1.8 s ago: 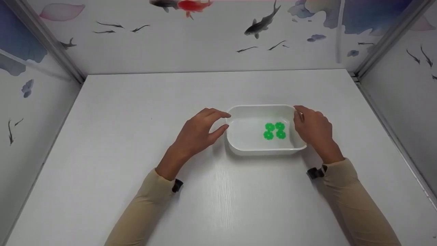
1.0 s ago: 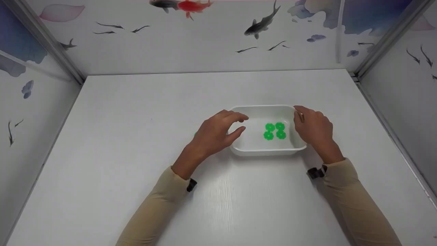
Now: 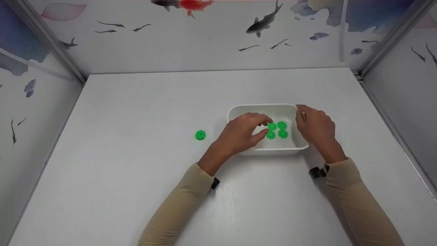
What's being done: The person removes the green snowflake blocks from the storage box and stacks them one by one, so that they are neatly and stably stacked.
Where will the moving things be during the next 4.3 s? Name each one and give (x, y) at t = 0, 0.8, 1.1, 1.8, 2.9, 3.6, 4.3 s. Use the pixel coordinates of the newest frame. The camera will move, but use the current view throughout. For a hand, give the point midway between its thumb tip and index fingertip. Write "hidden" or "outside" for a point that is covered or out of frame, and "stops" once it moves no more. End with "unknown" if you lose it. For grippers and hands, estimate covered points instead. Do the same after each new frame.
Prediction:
left hand: (272, 128) (286, 130) (282, 130) (274, 137) (270, 136) (277, 130) (276, 128)

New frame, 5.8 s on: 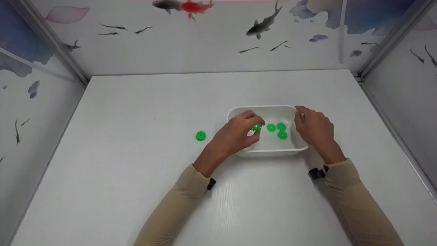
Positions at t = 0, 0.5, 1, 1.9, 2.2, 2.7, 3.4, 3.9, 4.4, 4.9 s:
green snowflake block: (257, 127) (248, 125) (237, 124) (223, 126) (216, 126) (205, 127) (200, 133) stops
left hand: (264, 129) (256, 128) (246, 126) (231, 128) (224, 128) (214, 129) (210, 136) stops

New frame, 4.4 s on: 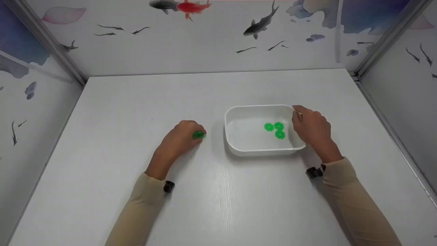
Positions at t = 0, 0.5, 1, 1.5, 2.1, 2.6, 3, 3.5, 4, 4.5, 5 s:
left hand: (207, 138) (207, 137) (207, 137) (207, 137) (212, 119) (221, 119) (230, 121) (245, 124) (254, 128) (259, 130) (271, 132)

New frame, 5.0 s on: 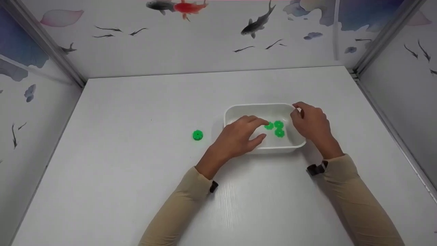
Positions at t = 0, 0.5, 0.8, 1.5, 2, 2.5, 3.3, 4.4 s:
green snowflake block: (269, 126) (269, 126) hidden hidden hidden (272, 132) (270, 134) (271, 137)
left hand: (269, 131) (274, 131) (279, 132) (273, 130) (274, 128) (275, 130) (275, 136) (274, 139)

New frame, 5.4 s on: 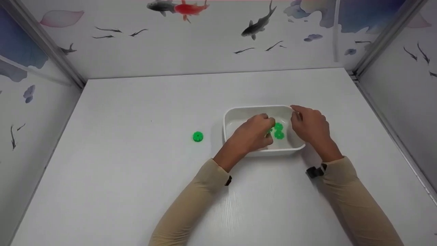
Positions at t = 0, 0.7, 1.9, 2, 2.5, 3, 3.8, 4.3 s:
green snowflake block: (270, 131) (253, 125) (210, 127) (207, 128) (198, 132) (198, 134) stops
left hand: (273, 132) (260, 126) (218, 129) (214, 130) (205, 133) (205, 136) (205, 138) (207, 127)

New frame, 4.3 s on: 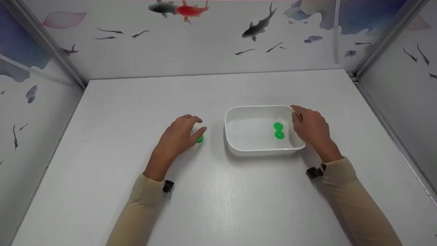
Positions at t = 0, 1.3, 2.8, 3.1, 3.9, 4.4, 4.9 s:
left hand: (208, 128) (234, 115) (275, 129) (283, 128) (285, 136) (281, 141) (281, 140)

